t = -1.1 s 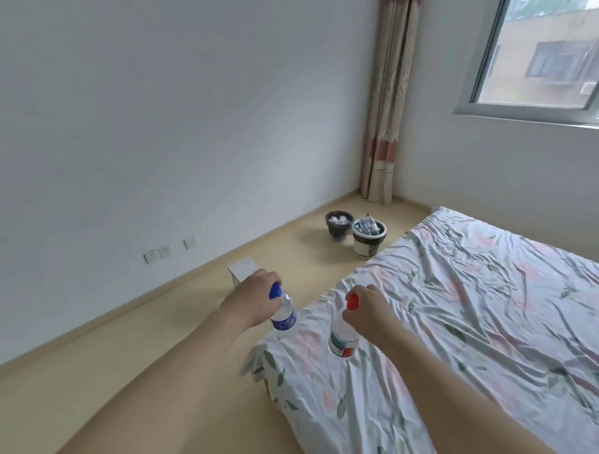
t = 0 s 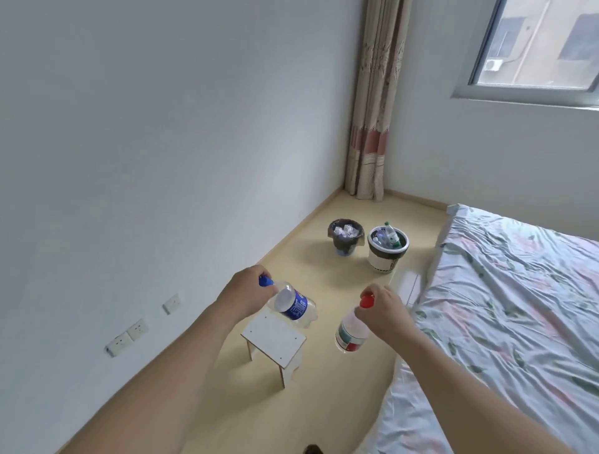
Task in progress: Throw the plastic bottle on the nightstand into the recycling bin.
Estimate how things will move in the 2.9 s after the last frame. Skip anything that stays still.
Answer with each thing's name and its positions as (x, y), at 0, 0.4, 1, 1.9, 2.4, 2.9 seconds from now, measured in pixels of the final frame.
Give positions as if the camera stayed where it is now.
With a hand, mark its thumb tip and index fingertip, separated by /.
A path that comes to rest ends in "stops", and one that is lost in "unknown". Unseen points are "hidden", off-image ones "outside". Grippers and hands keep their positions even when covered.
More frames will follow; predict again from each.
clear plastic bottle with blue cap and blue label: (292, 303) (322, 227) (337, 174) (378, 168) (383, 211) (390, 227)
clear plastic bottle with red cap and red-green label: (353, 330) (364, 247) (379, 189) (403, 181) (402, 218) (397, 240)
left hand: (274, 286)/(271, 282) (311, 215)/(311, 213) (333, 169)/(327, 169) (375, 166)/(371, 166) (379, 210)/(378, 210) (383, 227)/(387, 225)
right hand: (359, 306)/(363, 296) (373, 233)/(376, 229) (386, 184)/(391, 180) (409, 179)/(410, 179) (398, 222)/(400, 222) (387, 239)/(397, 245)

